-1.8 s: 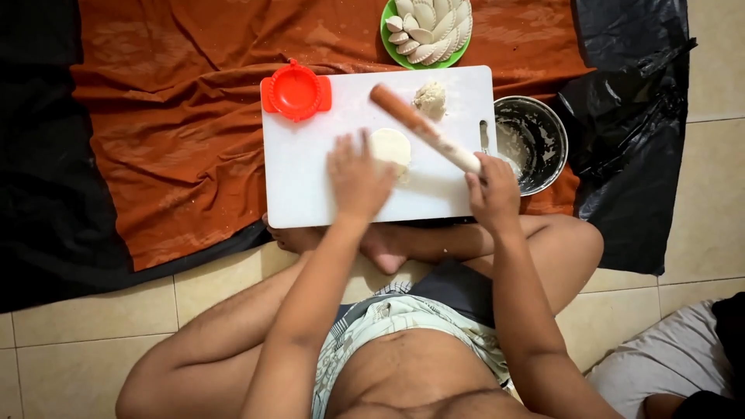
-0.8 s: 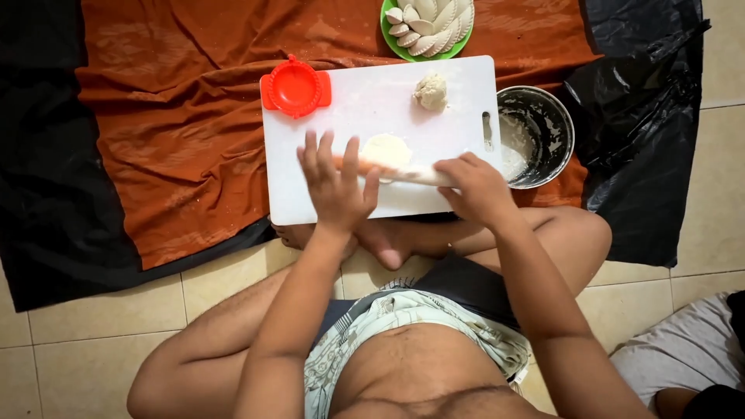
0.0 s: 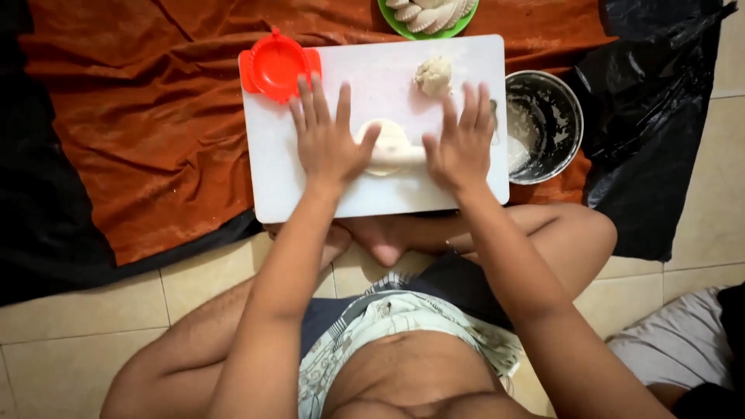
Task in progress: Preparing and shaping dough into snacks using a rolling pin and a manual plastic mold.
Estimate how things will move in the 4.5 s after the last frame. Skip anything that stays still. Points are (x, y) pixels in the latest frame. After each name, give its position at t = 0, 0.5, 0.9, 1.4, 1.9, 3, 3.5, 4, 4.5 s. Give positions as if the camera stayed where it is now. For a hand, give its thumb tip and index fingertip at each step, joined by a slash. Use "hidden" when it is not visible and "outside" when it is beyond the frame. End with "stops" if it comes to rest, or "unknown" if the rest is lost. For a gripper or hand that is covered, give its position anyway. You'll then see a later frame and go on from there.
wooden rolling pin: (396, 155) (400, 163) (400, 148) (397, 142) (401, 172) (410, 190) (397, 151) (394, 142) (395, 144)
left hand: (377, 123)/(345, 80) (382, 134)/(352, 91) (377, 106)/(347, 68) (384, 94)/(358, 53) (378, 199)/(372, 181) (367, 192)/(339, 160) (370, 98)/(339, 60) (372, 88)/(342, 49) (379, 86)/(352, 44)
right hand: (423, 130)/(443, 92) (427, 142)/(449, 103) (428, 104)/(460, 64) (423, 96)/(454, 62) (443, 188)/(446, 173) (449, 200)/(445, 181) (417, 108)/(435, 70) (416, 89)/(439, 50) (425, 94)/(457, 60)

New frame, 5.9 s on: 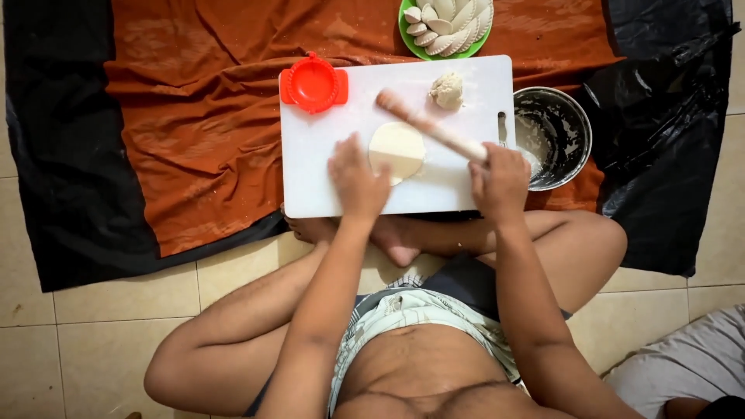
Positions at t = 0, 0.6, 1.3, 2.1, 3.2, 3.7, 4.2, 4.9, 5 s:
wooden rolling pin: (441, 133) (498, 117) (421, 142) (420, 124) (483, 111) (468, 135) (426, 158) (421, 122) (420, 130)
flat round dough wrapper: (397, 152) (414, 151) (408, 143) (408, 143) (407, 146) (413, 154) (408, 149) stops
left hand: (387, 166)/(356, 134) (409, 153)/(410, 149) (407, 123)/(377, 84) (399, 86)/(377, 48) (395, 134)/(387, 137) (435, 195)/(434, 180) (412, 128)/(385, 95) (403, 68)/(375, 37) (397, 80)/(373, 55)
right hand: (469, 165)/(481, 146) (506, 173)/(524, 159) (433, 122)/(452, 91) (457, 64)/(497, 31) (495, 178)/(484, 162) (494, 187)/(501, 156) (446, 139)/(455, 107) (450, 56)/(475, 24) (452, 70)/(478, 41)

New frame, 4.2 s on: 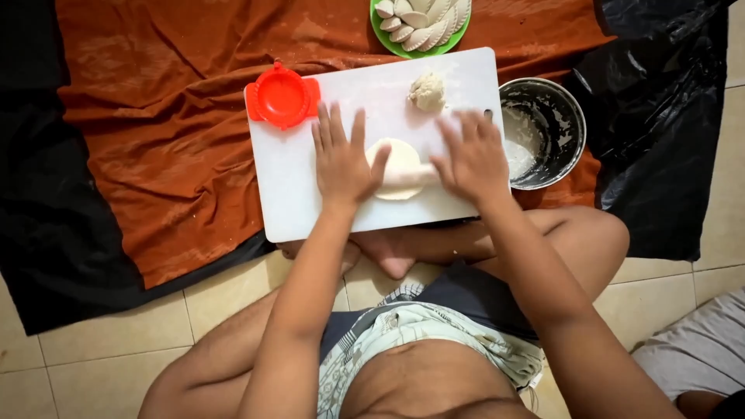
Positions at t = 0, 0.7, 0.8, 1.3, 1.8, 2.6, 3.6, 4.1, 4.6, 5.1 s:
wooden rolling pin: (410, 176) (402, 136) (402, 145) (408, 135) (405, 142) (434, 162) (474, 159) (414, 183) (408, 170) (401, 137)
left hand: (393, 146)/(362, 112) (379, 81)/(347, 50) (374, 95)/(347, 69) (386, 77)/(355, 51) (387, 85)/(350, 53) (348, 182)/(329, 156) (421, 207)/(411, 184) (386, 171)/(358, 142) (384, 162)/(358, 131) (368, 100)/(338, 76)
right hand: (429, 155)/(437, 120) (427, 67)/(451, 32) (431, 81)/(456, 49) (437, 62)/(471, 29) (436, 69)/(475, 35) (471, 187)/(474, 165) (499, 191)/(520, 173) (432, 190)/(435, 152) (434, 141)/(454, 102) (430, 75)/(457, 38)

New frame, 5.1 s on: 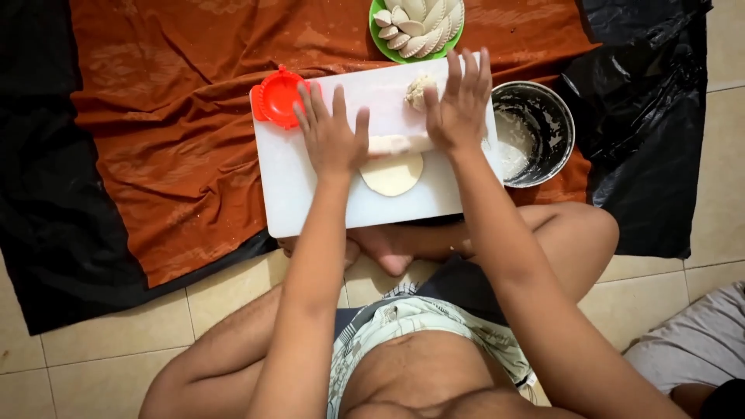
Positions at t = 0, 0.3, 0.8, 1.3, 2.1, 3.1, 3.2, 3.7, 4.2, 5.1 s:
wooden rolling pin: (398, 144) (405, 172) (399, 155) (417, 175) (478, 129) (407, 162) (410, 169) (401, 151) (406, 143) (414, 128)
flat round dough wrapper: (391, 165) (391, 165) (391, 165) (391, 165) (375, 144) (396, 171) stops
left hand: (366, 110)/(337, 87) (386, 166)/(355, 136) (375, 131)/(348, 102) (326, 177)/(319, 159) (395, 173)/(387, 169) (374, 123)/(348, 98) (379, 145)/(355, 115) (367, 104)/(332, 79) (383, 106)/(352, 69) (356, 162)/(350, 151)
right hand: (425, 84)/(450, 50) (433, 145)/(451, 106) (427, 123)/(448, 80) (459, 191)/(463, 170) (497, 176)/(506, 158) (435, 108)/(437, 82) (436, 127)/(442, 92) (438, 82)/(459, 42) (438, 74)/(464, 29) (441, 146)/(452, 137)

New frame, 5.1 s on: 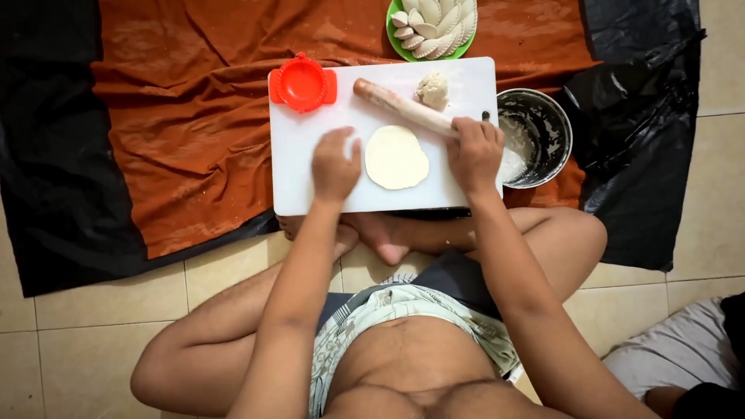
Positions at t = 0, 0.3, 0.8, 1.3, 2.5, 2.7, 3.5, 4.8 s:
flat round dough wrapper: (396, 157) (403, 157) (442, 176) (474, 189) (384, 171) (384, 170) (392, 187) (401, 200)
red plastic dumpling mold: (302, 85) (302, 85) (302, 85) (310, 91) (378, 176) (379, 175) (390, 195) (392, 187)
left hand: (359, 141)/(354, 130) (401, 152)/(378, 125) (462, 187)/(445, 180) (330, 113)/(319, 113) (363, 172)/(346, 158) (357, 168)/(344, 156) (385, 202)/(358, 192) (395, 184)/(378, 171)
right hand: (441, 131)/(452, 124) (443, 151)/(450, 141) (486, 159)/(441, 153) (527, 174)/(487, 164) (409, 167)/(413, 150) (409, 171)/(413, 155) (392, 220)/(379, 212) (406, 193)/(423, 152)

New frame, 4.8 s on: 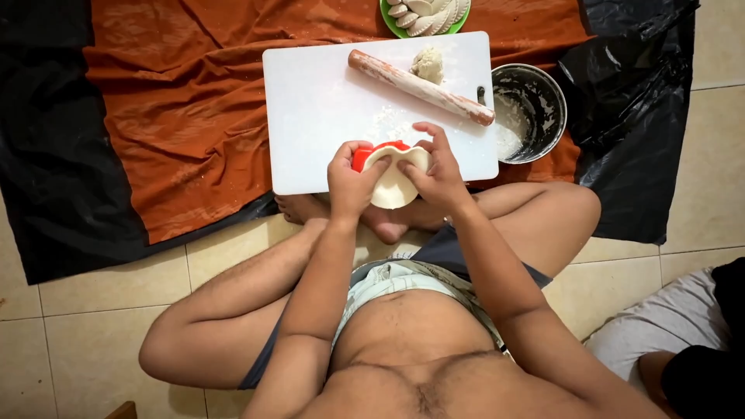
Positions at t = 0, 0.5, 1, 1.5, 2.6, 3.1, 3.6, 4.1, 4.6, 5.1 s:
flat round dough wrapper: (395, 176) (397, 158) (399, 163) (402, 174) (394, 164) (404, 152) (404, 161) (402, 150) (382, 143) (391, 146)
red plastic dumpling mold: (385, 162) (390, 153) (391, 158) (394, 165) (388, 164) (397, 169) (398, 171) (396, 166) (383, 159) (387, 155)
left hand: (388, 159)/(371, 147) (389, 155)/(370, 144) (392, 159)/(372, 143) (390, 157)/(373, 149) (344, 154)/(359, 153) (416, 184)/(390, 147) (415, 183)/(404, 164) (409, 171)/(402, 153) (394, 167)/(386, 150) (402, 169)/(392, 151)
right hand: (399, 168)/(415, 126) (402, 170)/(430, 117) (412, 156)/(434, 115) (411, 163)/(435, 114) (416, 155)/(426, 126) (436, 143)/(405, 137) (454, 127)/(413, 155) (450, 122)/(414, 146) (389, 150)/(387, 143) (389, 144)/(386, 140)

